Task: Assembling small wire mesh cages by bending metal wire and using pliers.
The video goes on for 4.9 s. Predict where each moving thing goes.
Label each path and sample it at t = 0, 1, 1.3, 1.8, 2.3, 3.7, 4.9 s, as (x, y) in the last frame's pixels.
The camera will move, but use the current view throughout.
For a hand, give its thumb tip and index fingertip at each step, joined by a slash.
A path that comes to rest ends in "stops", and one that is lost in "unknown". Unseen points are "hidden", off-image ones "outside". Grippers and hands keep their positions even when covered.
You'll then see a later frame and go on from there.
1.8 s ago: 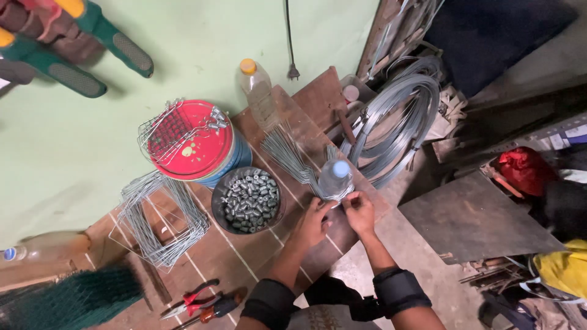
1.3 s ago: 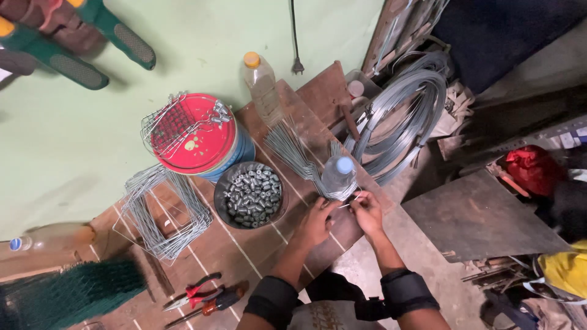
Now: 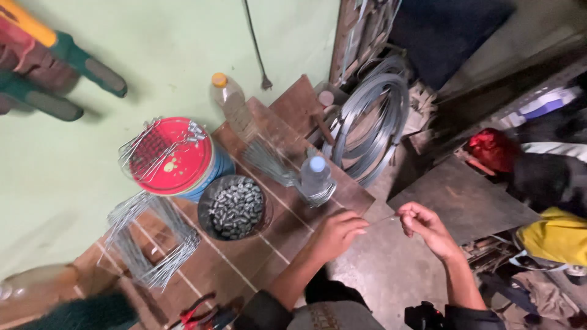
bent silver wire: (382, 220) (202, 253) (163, 273) (118, 291) (114, 290) (128, 269) (136, 295)
left hand: (363, 232)/(366, 224) (165, 283)/(156, 283) (125, 303)/(114, 309) (76, 327)/(71, 329) (79, 318)/(74, 319) (114, 326)/(94, 296) (142, 324)/(123, 297)
right hand: (404, 217)/(397, 214) (232, 279)/(244, 287) (203, 288)/(214, 295) (164, 298)/(179, 299) (161, 300)/(174, 300) (167, 267)/(158, 262) (140, 291)/(163, 287)

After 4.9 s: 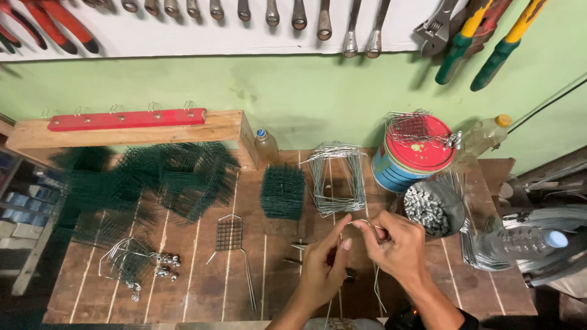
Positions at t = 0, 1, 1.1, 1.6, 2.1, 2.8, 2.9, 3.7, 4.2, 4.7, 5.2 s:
bent silver wire: (358, 221) (363, 219) (364, 219) (364, 221) (351, 208) (348, 214) (352, 218) (350, 221) (345, 223) (345, 226) (340, 226)
left hand: (349, 243)/(349, 214) (350, 243)/(351, 218) (351, 243)/(353, 217) (350, 247)/(353, 223) (336, 226)/(339, 210) (334, 222)/(340, 206) (339, 225)/(347, 210) (341, 228)/(351, 213) (337, 229)/(345, 212) (335, 233)/(341, 219) (334, 248)/(325, 215)
right hand: (359, 221)/(380, 233) (373, 223)/(378, 221) (374, 221)/(380, 221) (374, 223)/(381, 222) (375, 231)/(367, 228) (366, 231)/(359, 227) (364, 230)/(363, 228) (361, 223)/(375, 235) (352, 229)/(368, 236) (352, 228)/(372, 241) (345, 228)/(362, 234)

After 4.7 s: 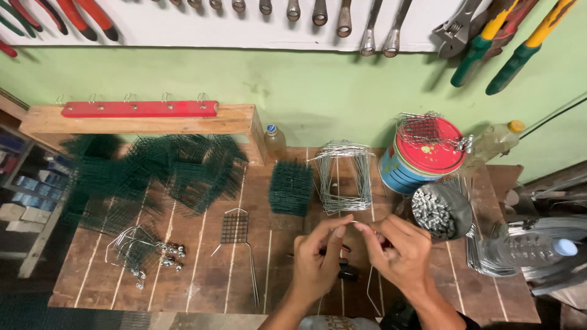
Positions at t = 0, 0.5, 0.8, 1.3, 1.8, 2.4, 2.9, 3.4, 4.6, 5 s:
bent silver wire: (353, 222) (348, 222) (353, 219) (358, 220) (356, 217) (349, 208) (346, 198) (348, 188) (340, 199) (340, 202)
left hand: (343, 229)/(349, 215) (341, 244)/(334, 210) (344, 245)/(338, 214) (346, 245)/(345, 218) (344, 242)/(339, 212) (334, 233)/(330, 203) (324, 233)/(313, 203) (323, 238)/(320, 208) (321, 222)/(326, 203) (316, 221)/(328, 225)
right hand: (360, 224)/(380, 239) (353, 224)/(370, 231) (360, 220)/(374, 228) (365, 222)/(376, 230) (356, 240)/(360, 230) (373, 235)/(361, 226) (362, 244)/(357, 231) (363, 242)/(356, 226) (364, 247)/(357, 237) (373, 237)/(363, 250)

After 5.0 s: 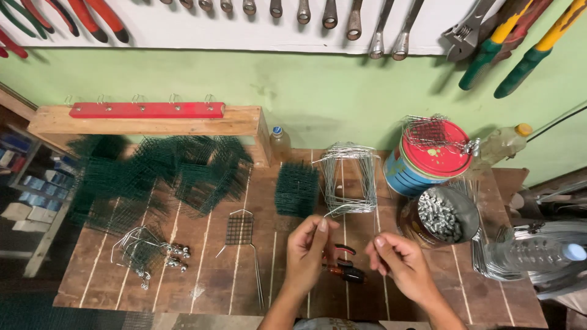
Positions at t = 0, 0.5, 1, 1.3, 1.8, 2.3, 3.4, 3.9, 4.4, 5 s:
bent silver wire: (347, 206) (351, 205) (351, 210) (351, 209) (353, 210) (358, 217) (364, 214) (367, 214) (357, 203) (356, 201)
left hand: (323, 224)/(335, 229) (322, 223)/(333, 216) (327, 225)/(339, 221) (328, 226)/(340, 220) (333, 227)/(345, 210) (343, 233)/(356, 213) (353, 231)/(363, 213) (349, 229)/(363, 212) (334, 219)/(346, 205) (334, 215)/(349, 204)
right hand: (380, 241)/(369, 254) (378, 226)/(366, 239) (382, 208)/(391, 239) (382, 207)/(386, 237) (366, 218)/(367, 222) (366, 221)/(370, 216) (374, 216)/(376, 217) (388, 219)/(375, 224) (389, 216)/(374, 223) (389, 210)/(380, 230)

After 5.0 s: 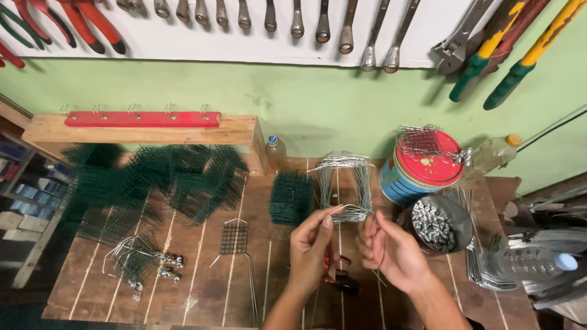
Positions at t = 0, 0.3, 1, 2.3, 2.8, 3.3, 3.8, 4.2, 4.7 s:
bent silver wire: (349, 205) (343, 201) (341, 201) (350, 202) (350, 208) (343, 209) (342, 217) (336, 209) (350, 219)
left hand: (328, 219)/(342, 208) (322, 211)/(339, 214) (320, 208)/(333, 215) (333, 237)/(331, 205) (336, 248)/(337, 211) (328, 248)/(330, 213) (331, 253)/(333, 220) (325, 248)/(318, 212) (337, 255)/(335, 221)
right hand: (382, 213)/(373, 234) (377, 208)/(374, 237) (375, 207)/(364, 226) (366, 210)/(371, 206) (364, 212)/(381, 228) (359, 221)/(355, 214) (360, 227)/(358, 224) (363, 229)/(355, 225) (367, 225)/(374, 225)

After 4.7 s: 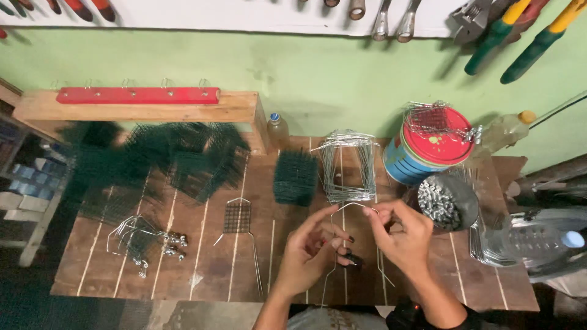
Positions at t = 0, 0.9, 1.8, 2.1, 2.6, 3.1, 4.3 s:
bent silver wire: (353, 204) (346, 192) (349, 181) (335, 181) (305, 169) (272, 160) (273, 161)
small green wire mesh square: hidden hidden hidden hidden hidden (304, 182) (332, 171)
left hand: (340, 241)/(337, 206) (333, 233)/(327, 199) (330, 233)/(335, 224) (312, 224)/(316, 221) (289, 215)/(292, 213) (253, 206)/(259, 203) (263, 213)/(267, 205)
right hand: (370, 210)/(378, 209) (372, 235)/(365, 227) (371, 221)/(364, 213) (356, 225)/(350, 219) (330, 228)/(325, 223) (324, 186)/(331, 189) (350, 170)/(348, 164)

